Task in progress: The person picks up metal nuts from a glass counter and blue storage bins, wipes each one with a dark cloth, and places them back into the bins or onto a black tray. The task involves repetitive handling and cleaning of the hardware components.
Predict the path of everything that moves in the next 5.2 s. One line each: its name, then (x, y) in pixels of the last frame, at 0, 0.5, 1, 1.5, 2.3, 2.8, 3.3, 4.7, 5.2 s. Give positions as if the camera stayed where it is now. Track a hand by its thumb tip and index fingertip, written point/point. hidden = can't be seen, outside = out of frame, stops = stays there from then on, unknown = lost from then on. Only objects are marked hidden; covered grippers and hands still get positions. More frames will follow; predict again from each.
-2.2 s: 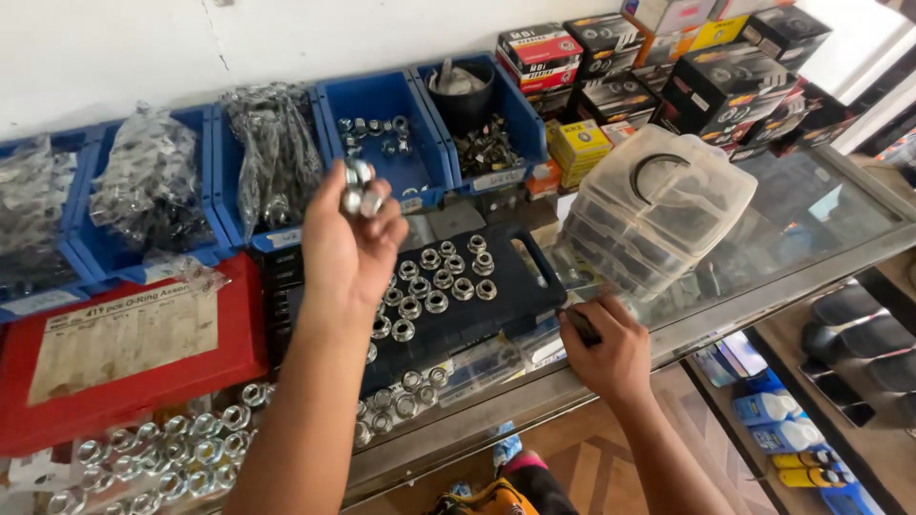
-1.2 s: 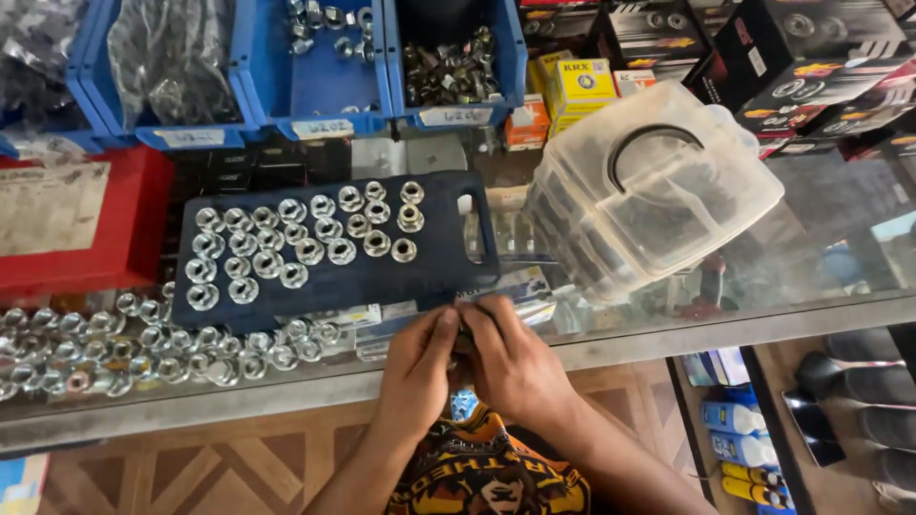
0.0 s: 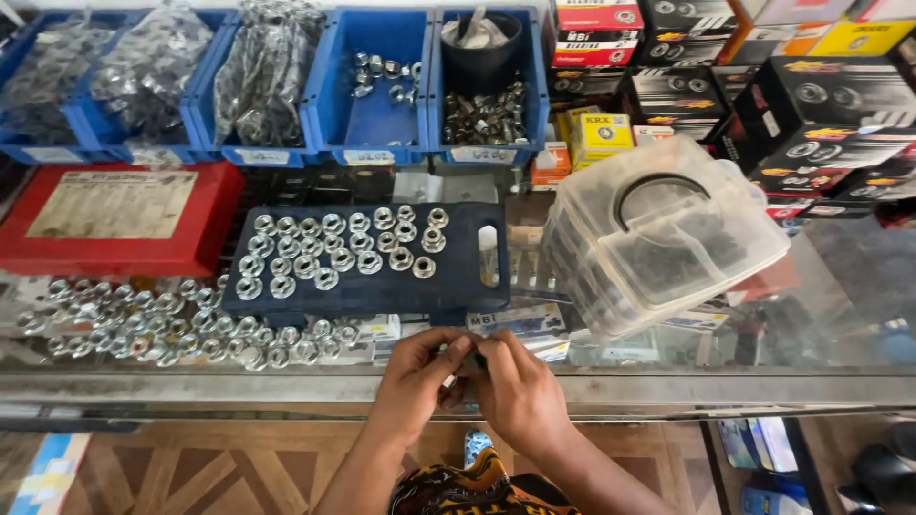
dark cloth: (477, 360) (499, 355) (511, 319) (473, 354) (493, 339) (489, 339) (502, 328) (488, 341) (482, 355)
handful of metal nuts: hidden (439, 369) (430, 367) (399, 354) (351, 333) hidden hidden hidden hidden
small metal nut: hidden hidden hidden hidden (372, 311) (349, 280) stops
left hand: (461, 340)/(474, 350) (441, 332)/(464, 333) (425, 323)/(434, 324) (440, 333)/(442, 341) (388, 315)/(380, 302) (371, 327)/(370, 290) (453, 342)/(455, 329) (450, 340)/(448, 337) (459, 345)/(458, 330)
right hand: (487, 368)/(482, 346) (477, 350)/(486, 322) (504, 335)/(501, 285) (457, 358)/(457, 328) (474, 338)/(483, 325) (474, 337)/(477, 327) (497, 337)/(506, 295) (474, 352)/(477, 325) (462, 361)/(468, 338)

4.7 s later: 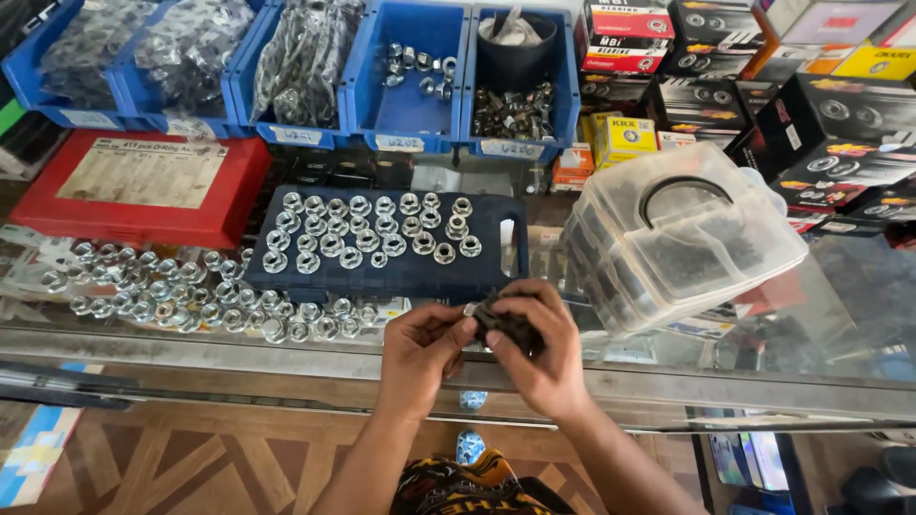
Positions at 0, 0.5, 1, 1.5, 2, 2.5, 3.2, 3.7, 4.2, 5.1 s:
dark cloth: (508, 326) (501, 340) (499, 343) (502, 327) (487, 347) (486, 371) (518, 334) (499, 347) (507, 334) (496, 343)
silver flange nut: (471, 309) (473, 319) (411, 267) (399, 265) stops
silver flange nut: hidden hidden hidden (421, 307) (468, 331) (461, 329) (451, 325) (428, 325) (406, 325) (411, 318)
left hand: (469, 325)/(466, 322) (478, 330)/(477, 316) (408, 275)/(415, 249) (420, 319)/(414, 292) (455, 333)/(465, 322) (464, 342)/(463, 330) (460, 339)/(449, 310) (490, 371)/(483, 346) (410, 338)/(409, 310) (433, 76)/(439, 65)
right hand: (493, 337)/(498, 310) (481, 345)/(488, 323) (476, 339)/(493, 330) (479, 324)/(493, 313) (476, 349)/(478, 327) (477, 360)/(467, 348) (512, 323)/(509, 306) (502, 353)/(489, 326) (497, 333)/(501, 319) (484, 351)/(488, 331)

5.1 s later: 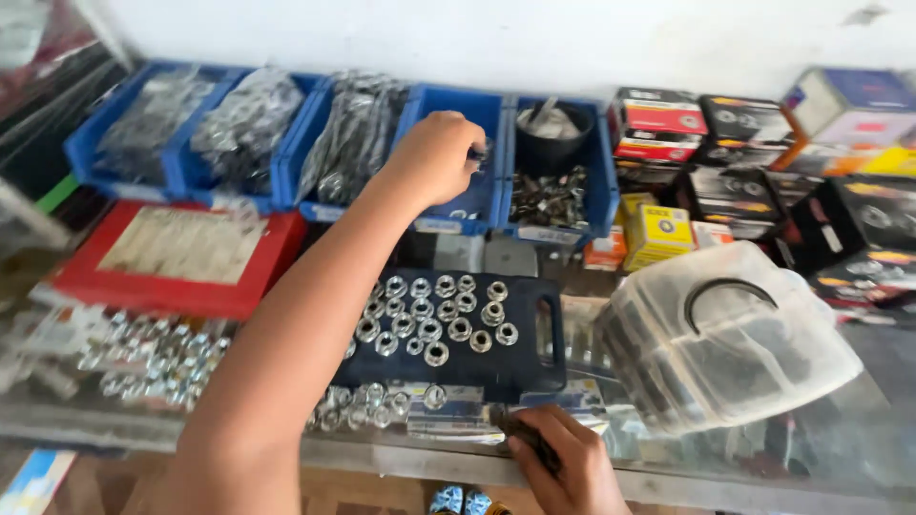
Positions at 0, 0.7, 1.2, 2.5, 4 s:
dark cloth: (530, 436) (536, 419) (540, 411) (474, 416) (495, 414)
left hand: (471, 164)/(477, 155) (443, 147)/(445, 145) (454, 162)/(460, 150) (410, 372)/(415, 346) (378, 357)/(386, 332)
right hand: (517, 445)/(521, 422) (521, 419)/(527, 402) (526, 411)/(528, 391) (457, 405)/(468, 371) (478, 401)/(481, 373)

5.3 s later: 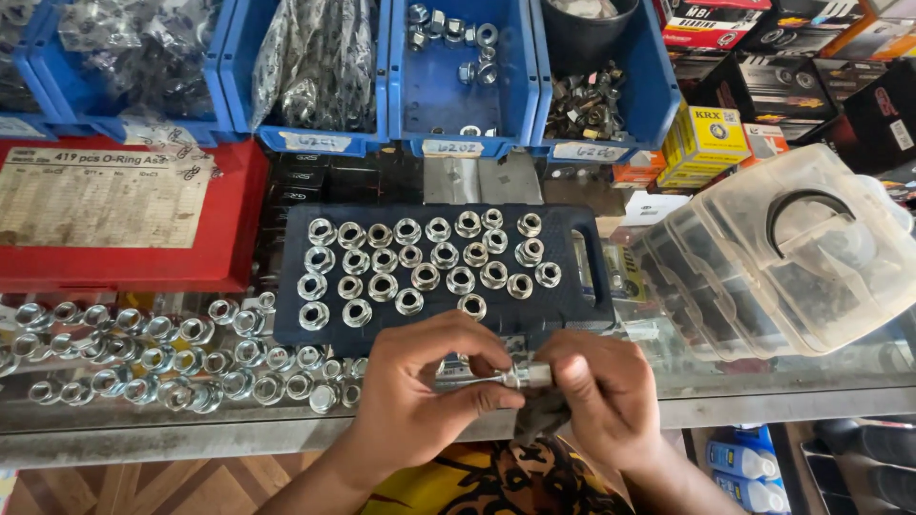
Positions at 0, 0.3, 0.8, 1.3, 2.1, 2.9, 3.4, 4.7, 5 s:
dark cloth: (544, 405) (544, 401) (544, 398) (547, 392) (544, 395) (561, 400) (584, 381) (561, 405) (553, 415)
small metal nut: (514, 376) (509, 368) (513, 364) (514, 362) (509, 364) (455, 311) hidden hidden hidden
left hand: (522, 406)/(508, 371) (512, 393)/(501, 361) (519, 390)/(508, 358) (520, 389)/(510, 354) (517, 391)/(509, 357) (442, 336)/(454, 304) (437, 307)/(446, 281) (481, 70)/(484, 54) (463, 143)/(464, 132)
right hand: (559, 365)/(551, 367) (541, 377)/(540, 354) (549, 371)/(545, 349) (555, 362)/(550, 356) (552, 373)/(549, 350) (548, 373)/(543, 355) (567, 353)/(570, 350) (534, 388)/(552, 382) (523, 424)/(541, 385)

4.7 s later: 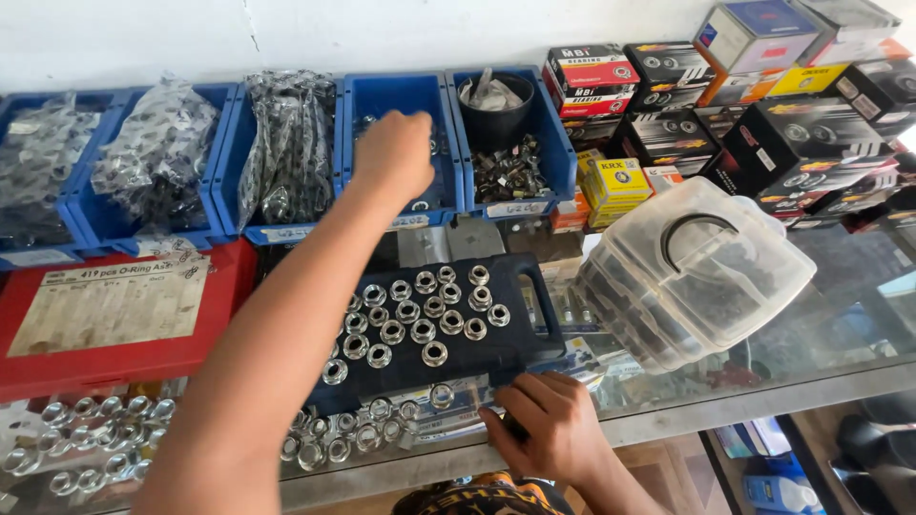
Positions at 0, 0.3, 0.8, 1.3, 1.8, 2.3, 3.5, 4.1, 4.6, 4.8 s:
dark cloth: (512, 423) (508, 435) (583, 393) (607, 409) (610, 398) (594, 410) (588, 412) (577, 403) (582, 420) (600, 418)
large silver hex nut: hidden (373, 202) (514, 386) (595, 423) (578, 399) (557, 393) (552, 395) (543, 391) (524, 398) (516, 401)
left hand: (415, 157)/(415, 146) (377, 216)/(381, 208) (525, 400)/(512, 383) (582, 428)/(590, 403) (576, 408)/(577, 394) (547, 390)/(544, 384) (544, 391)/(551, 381) (536, 394)/(536, 381) (550, 417)/(558, 403) (538, 425)/(540, 407)
right hand: (488, 412)/(501, 403) (484, 448)/(493, 408) (585, 393)/(572, 364) (592, 390)/(598, 389) (590, 397)/(582, 379) (582, 405)/(569, 375) (563, 410)/(568, 398) (572, 408)/(563, 369) (568, 415)/(575, 409) (575, 412)/(591, 417)

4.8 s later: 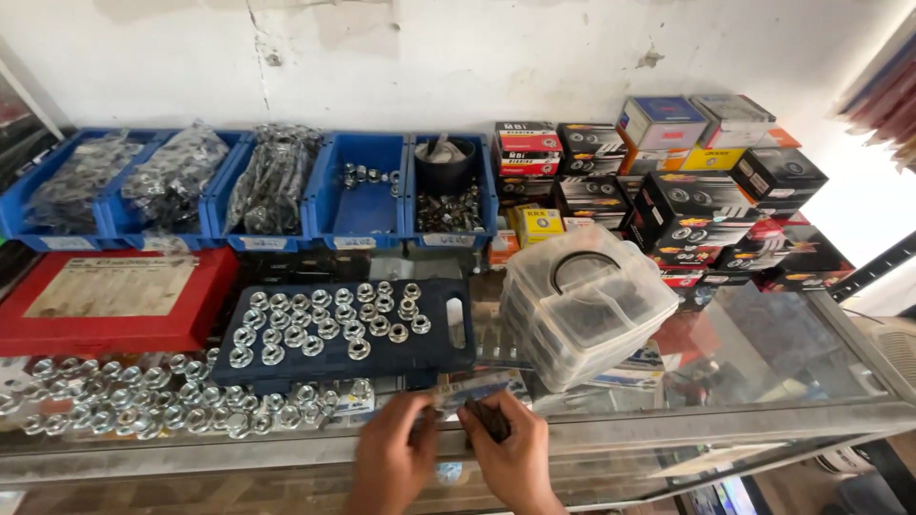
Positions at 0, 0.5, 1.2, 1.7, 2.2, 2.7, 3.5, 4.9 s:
dark cloth: (487, 419) (482, 425) (440, 422) (425, 416) (419, 384) (461, 397) (435, 393) (390, 356)
large silver hex nut: (419, 398) (396, 401) stops
left hand: (428, 416)/(429, 399) (371, 452)/(374, 443) (450, 409)/(467, 383) (412, 412)/(451, 426) (322, 239)/(323, 246) (379, 184)/(385, 177) (389, 204)/(392, 192) (312, 330)/(341, 334)
right hand: (465, 411)/(479, 417) (461, 420)/(471, 417) (446, 433)/(439, 394) (418, 393)/(429, 396) (419, 376)/(423, 363) (446, 379)/(457, 379) (424, 379)/(435, 372) (394, 352)/(396, 328)

